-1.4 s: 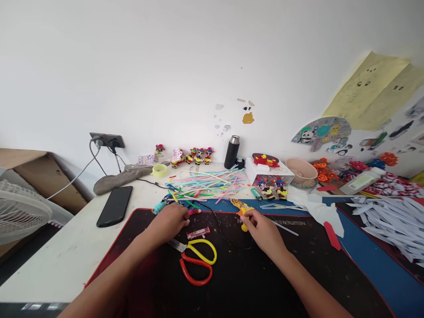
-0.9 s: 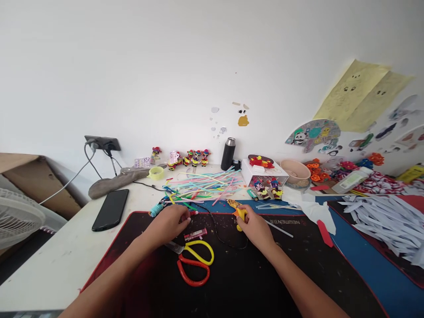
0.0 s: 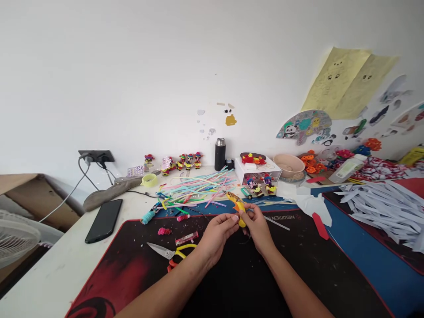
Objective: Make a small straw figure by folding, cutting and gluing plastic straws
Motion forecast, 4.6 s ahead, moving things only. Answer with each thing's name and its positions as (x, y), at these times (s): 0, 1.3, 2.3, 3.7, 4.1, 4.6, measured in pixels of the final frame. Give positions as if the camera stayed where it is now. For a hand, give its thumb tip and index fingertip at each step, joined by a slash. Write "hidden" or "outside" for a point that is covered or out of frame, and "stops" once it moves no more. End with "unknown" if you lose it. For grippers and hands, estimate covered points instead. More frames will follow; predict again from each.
yellow hot glue gun: (240, 209) (238, 207) (218, 203) (216, 207) stops
left hand: (240, 216)/(238, 219) (238, 225)/(236, 231) (186, 196)/(189, 196) (192, 198)/(192, 201) stops
right hand: (240, 209)/(244, 208) (233, 209)/(230, 212) (212, 204)/(208, 214) (210, 209)/(209, 224) stops

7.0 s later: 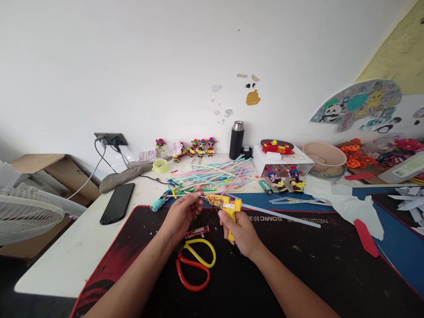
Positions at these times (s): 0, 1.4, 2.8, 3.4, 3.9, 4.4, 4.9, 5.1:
yellow hot glue gun: (228, 206) (245, 214) (244, 210) stops
small pale pink straw piece: (201, 196) (205, 205) (213, 219) (212, 218) (211, 219) (214, 217) (213, 218) (205, 219)
left hand: (201, 194)/(202, 195) (205, 204)/(209, 205) (212, 218)/(212, 227) (212, 218)/(211, 227) (211, 219)/(212, 232) (207, 226)/(215, 231) (173, 218)/(175, 214) (175, 221)/(177, 221)
right hand: (219, 210)/(222, 226) (243, 210)/(248, 230) (212, 219)/(213, 219) (212, 220)/(212, 218) (213, 219)/(215, 220) (215, 216)/(217, 219) (214, 217)/(217, 220) (206, 217)/(210, 220)

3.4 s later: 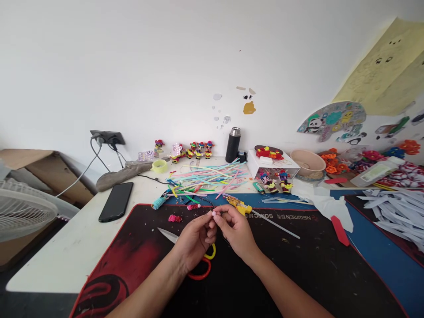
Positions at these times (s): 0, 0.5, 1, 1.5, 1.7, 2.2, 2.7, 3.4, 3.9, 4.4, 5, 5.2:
magenta folded straw piece: (175, 218) (175, 218) (175, 218) (176, 219) (172, 218) (155, 153) (196, 191) stops
small pale pink straw piece: (214, 213) (214, 213) (216, 212) (214, 213) (208, 213) (205, 188) (204, 192) (204, 195) stops
left hand: (214, 212)/(213, 220) (214, 213)/(215, 225) (211, 218)/(216, 224) (176, 214)/(176, 211) (177, 218)/(178, 218) (167, 162)/(165, 161) (200, 192)/(199, 192) stops
right hand: (214, 214)/(213, 213) (215, 213)/(216, 215) (218, 210)/(218, 214) (216, 211)/(218, 215) (209, 211)/(211, 215) (205, 187)/(206, 190) (206, 190)/(206, 194) (205, 193)/(205, 196) stops

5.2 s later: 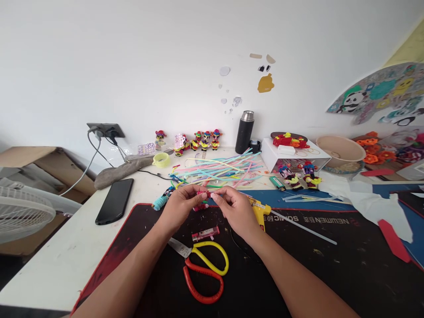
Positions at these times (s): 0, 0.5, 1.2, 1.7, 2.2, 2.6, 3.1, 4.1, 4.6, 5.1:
magenta folded straw piece: (203, 193) (203, 194) (201, 193) (194, 198) (186, 189) (193, 191) (203, 198) (188, 219) (185, 216) (185, 216)
small pale pink straw piece: (209, 194) (209, 196) (207, 194) (195, 194) (186, 185) (194, 189) (210, 199) (194, 218) stops
left hand: (210, 194)/(209, 194) (210, 196)/(208, 195) (203, 193)/(204, 193) (195, 191)/(194, 195) (187, 186)/(186, 189) (192, 189)/(193, 190) (206, 197)/(204, 196) (190, 217)/(188, 219) (122, 189)/(122, 186) (106, 184)/(102, 197)
right hand: (213, 194)/(212, 198) (213, 196)/(213, 200) (214, 193)/(210, 197) (213, 195)/(210, 200) (239, 177)/(243, 198) (212, 199)/(212, 201) (215, 197)/(212, 200) (215, 200)/(213, 206) (212, 204)/(211, 210) (210, 207)/(211, 213)

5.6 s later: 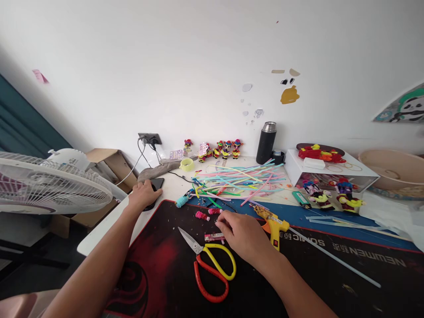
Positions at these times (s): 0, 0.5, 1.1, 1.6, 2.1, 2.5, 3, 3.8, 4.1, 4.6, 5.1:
left hand: (161, 189)/(150, 185) (160, 186)/(152, 184) (145, 184)/(146, 183) (191, 171)/(195, 173) (198, 172)/(200, 174) (196, 172)/(197, 177) (190, 171)/(191, 179) (199, 177)/(198, 179) (199, 176)/(198, 183) (199, 180)/(201, 171) (202, 217)/(204, 208)
right hand: (219, 222)/(219, 227) (221, 227)/(219, 231) (219, 226)/(218, 232) (211, 215)/(211, 220) (218, 190)/(219, 197) (221, 198)/(220, 201) (218, 202)/(217, 206) stops

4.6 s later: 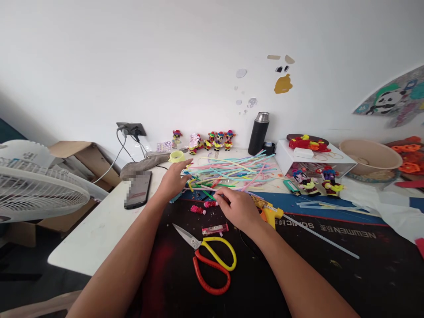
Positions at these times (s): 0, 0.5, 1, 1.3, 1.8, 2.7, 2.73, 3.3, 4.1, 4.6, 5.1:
magenta folded straw piece: (197, 209) (198, 210) (195, 201) (202, 188) (209, 190) (211, 193) (211, 193) (210, 192) (209, 196) (205, 203) hidden
small pale pink straw piece: (204, 212) (204, 211) (208, 203) (210, 198) (214, 189) (216, 193) (216, 193) (215, 191) (214, 196) hidden hidden
left hand: (192, 173)/(194, 164) (198, 211)/(200, 202) (198, 207)/(198, 205) (206, 190)/(202, 189) (211, 193)/(207, 192) (212, 196)/(209, 195) (212, 196)/(209, 195) (213, 195)/(208, 195) (213, 196)/(208, 196) (210, 204)/(208, 204) (211, 210)/(210, 211)
right hand: (215, 195)/(214, 198) (216, 195)/(215, 199) (215, 196)/(214, 199) (218, 188)/(217, 193) (219, 186)/(218, 190) (216, 191)/(216, 194) (216, 191)/(216, 194) (216, 189)/(217, 193) (215, 191)/(214, 197) (219, 187)/(218, 192) (219, 186)/(219, 193)

